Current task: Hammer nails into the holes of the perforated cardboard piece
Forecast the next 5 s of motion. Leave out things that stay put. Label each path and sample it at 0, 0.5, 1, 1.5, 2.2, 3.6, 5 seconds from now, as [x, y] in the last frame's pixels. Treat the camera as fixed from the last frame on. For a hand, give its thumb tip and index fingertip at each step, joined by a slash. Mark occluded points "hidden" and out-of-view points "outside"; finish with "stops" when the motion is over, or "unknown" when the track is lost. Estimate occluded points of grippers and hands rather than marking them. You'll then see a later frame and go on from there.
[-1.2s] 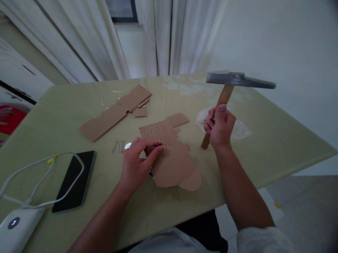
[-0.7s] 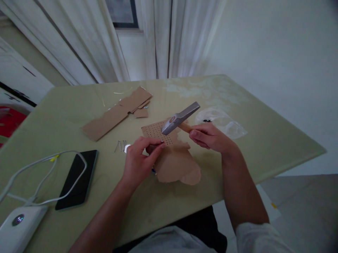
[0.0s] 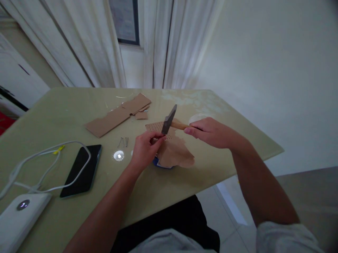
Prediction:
hammer with wooden handle: [181, 126] [180, 127] [180, 127] [180, 125] [180, 128] [181, 133] [186, 121]
left hand: [164, 137]/[164, 137] [164, 137]/[165, 137] [164, 138]/[165, 138] [164, 138]/[165, 138] [164, 139]/[165, 139] [169, 144]/[166, 136] [155, 130]/[156, 128]
right hand: [182, 130]/[196, 139] [181, 129]/[196, 138] [181, 130]/[195, 138] [181, 129]/[197, 137] [182, 130]/[197, 139] [183, 135]/[198, 144] [188, 125]/[188, 128]

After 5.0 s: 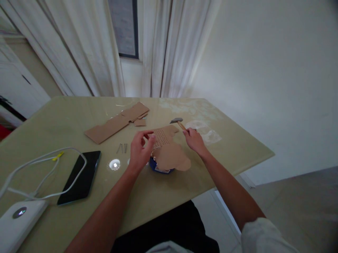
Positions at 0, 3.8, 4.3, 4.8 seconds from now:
hammer with wooden handle: [182, 127] [181, 139] stops

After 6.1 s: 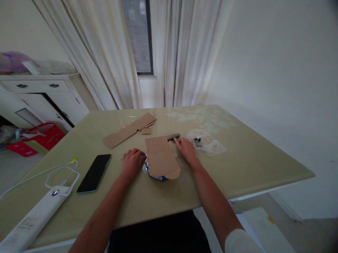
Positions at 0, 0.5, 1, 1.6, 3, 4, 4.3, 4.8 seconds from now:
hammer with wooden handle: [177, 142] [182, 132] [202, 129] [208, 126] stops
small metal nail: [132, 146] [131, 138] [129, 129] [158, 147] [158, 149] stops
left hand: [143, 157]/[144, 157] [139, 149]/[138, 151] [128, 130]/[128, 128] [157, 145]/[158, 147] [157, 148]/[160, 149] stops
right hand: [177, 144]/[179, 143] [183, 135]/[183, 136] [198, 132]/[197, 128] [204, 128]/[201, 130] [206, 127]/[203, 130] [206, 128]/[203, 130] [206, 127]/[203, 130] [204, 127]/[201, 132]

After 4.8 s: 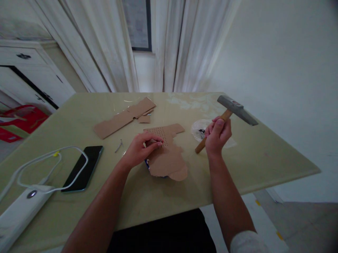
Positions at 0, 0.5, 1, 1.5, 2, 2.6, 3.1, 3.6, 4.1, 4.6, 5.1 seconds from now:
hammer with wooden handle: [226, 116] [185, 128] [174, 131] [176, 127] [174, 130] [175, 131] [175, 130] [174, 140] [173, 140] [169, 143] [216, 104]
left hand: [161, 143]/[162, 143] [163, 144]/[163, 144] [164, 144]/[164, 144] [164, 144]/[164, 145] [164, 145]/[164, 146] [164, 146]/[164, 147] [163, 147]/[163, 147] [167, 155]/[165, 146] [167, 154]/[166, 145] [166, 154]/[165, 143] [139, 130]/[140, 129]
right hand: [222, 118]/[214, 124] [184, 130]/[195, 142] [173, 132]/[182, 143] [173, 130]/[182, 141] [173, 132]/[182, 142] [172, 134]/[181, 144] [173, 134]/[181, 144] [171, 140]/[180, 148] [170, 141]/[179, 150] [168, 142]/[177, 151] [217, 101]/[206, 115]

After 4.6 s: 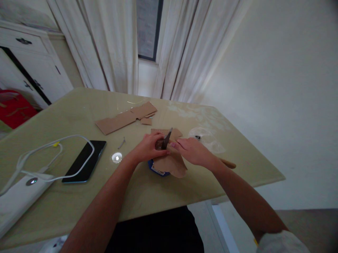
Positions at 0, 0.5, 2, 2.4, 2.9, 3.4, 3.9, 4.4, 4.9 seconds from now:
hammer with wooden handle: [173, 143] [215, 115] [191, 125] stops
small metal nail: hidden hidden hidden [139, 128] [139, 126] [133, 153] [130, 157] [132, 143] [132, 130]
left hand: [169, 153]/[168, 144] [145, 129]/[145, 129] [132, 132]/[131, 130] [139, 130]/[139, 127] [140, 127]/[139, 125] [131, 155]/[130, 156] [127, 158]/[126, 160] [129, 144]/[127, 146] [135, 132]/[132, 131]
right hand: [172, 142]/[178, 151] [217, 113]/[206, 123] [190, 126]/[188, 133] stops

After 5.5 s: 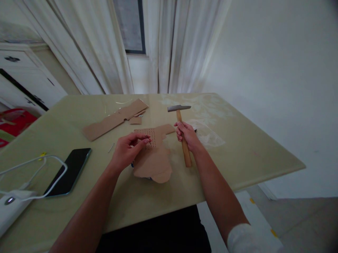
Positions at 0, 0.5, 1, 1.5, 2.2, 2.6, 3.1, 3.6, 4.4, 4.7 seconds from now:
left hand: [148, 140]/[149, 139] [150, 144]/[151, 142] [150, 145]/[151, 144] stops
right hand: [176, 121]/[175, 126] [180, 119]/[174, 118] [185, 116]/[177, 115] [185, 116]/[177, 116] [184, 117]/[175, 118] [183, 117]/[175, 118] [183, 117]/[175, 118] [183, 117]/[175, 118] [183, 117]/[175, 119] [181, 118]/[176, 124]

